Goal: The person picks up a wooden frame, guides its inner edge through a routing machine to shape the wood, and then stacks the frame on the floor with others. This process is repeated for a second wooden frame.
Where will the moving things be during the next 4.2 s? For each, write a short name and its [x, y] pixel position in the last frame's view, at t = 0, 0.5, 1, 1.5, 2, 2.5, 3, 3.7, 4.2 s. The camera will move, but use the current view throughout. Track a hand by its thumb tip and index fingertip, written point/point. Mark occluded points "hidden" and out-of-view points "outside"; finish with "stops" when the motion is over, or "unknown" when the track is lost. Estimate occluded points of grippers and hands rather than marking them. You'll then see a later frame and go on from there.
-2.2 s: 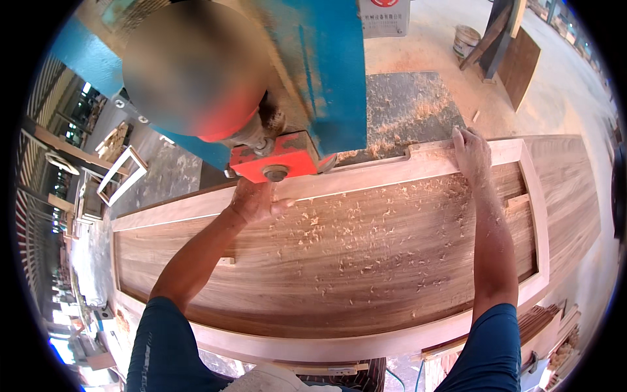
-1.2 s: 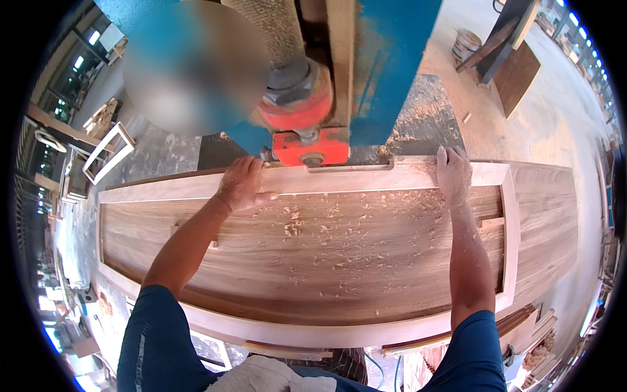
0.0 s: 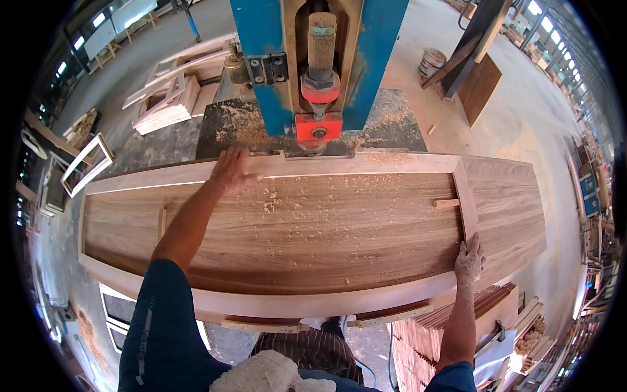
long light wooden frame: [284, 233] [280, 234] [271, 220] [283, 236] [265, 254] [213, 310] [199, 354] outside outside
large brown wooden jig board: [318, 233] [316, 233] [132, 224] stops
left hand: [258, 178]/[246, 154] [260, 179]/[250, 152] [195, 251]/[172, 249] [168, 280]/[172, 274] [179, 305]/[183, 294] [180, 359]/[181, 348] [193, 381]/[193, 371] outside outside
right hand: [463, 244]/[479, 234] [458, 248]/[474, 239] [453, 246]/[468, 236] [467, 254]/[480, 242] [480, 259]/[484, 262] [464, 267]/[467, 270] [444, 313]/[452, 303] [331, 332]/[336, 307] [224, 377]/[221, 365]

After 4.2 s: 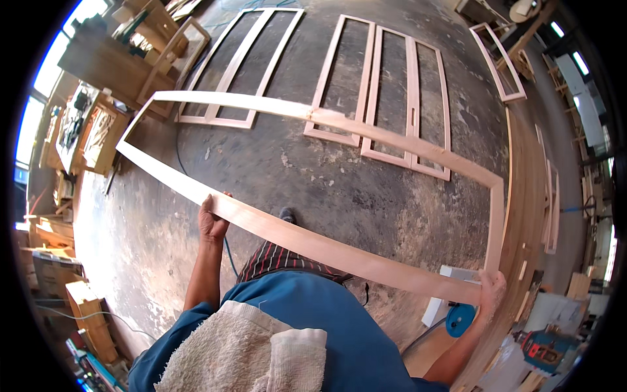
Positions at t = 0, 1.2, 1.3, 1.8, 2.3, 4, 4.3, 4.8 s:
long light wooden frame: [313, 181] [283, 159] [286, 163] [299, 152] [286, 146] [303, 90] [296, 93] [302, 80]
left hand: [209, 196]/[216, 192] [174, 221]/[177, 222] [172, 221]/[176, 222] [182, 197]/[185, 199] [189, 159]/[192, 161] [270, 92]/[274, 97] [268, 86]/[270, 90] [269, 79]/[271, 83]
right hand: [483, 273]/[488, 274] [406, 128]/[415, 126] [405, 132]/[411, 130] [413, 131]/[418, 130] [417, 164]/[427, 163] [278, 201]/[273, 222] [275, 186]/[269, 201] [279, 162]/[283, 173]

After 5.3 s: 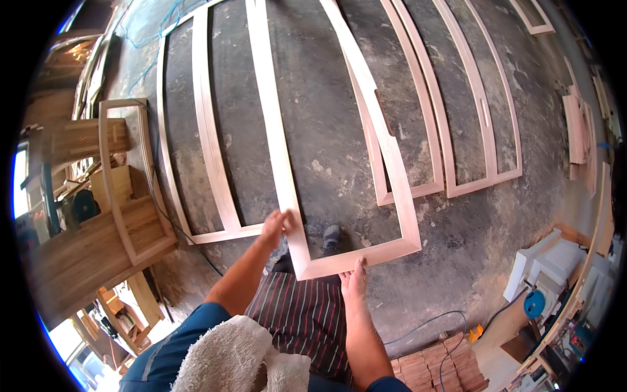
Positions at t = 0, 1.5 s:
long light wooden frame: [328, 122] [319, 132]
left hand: [284, 212]/[287, 215] [286, 302]/[283, 298]
right hand: [362, 258]/[358, 255] [338, 209]/[335, 211]

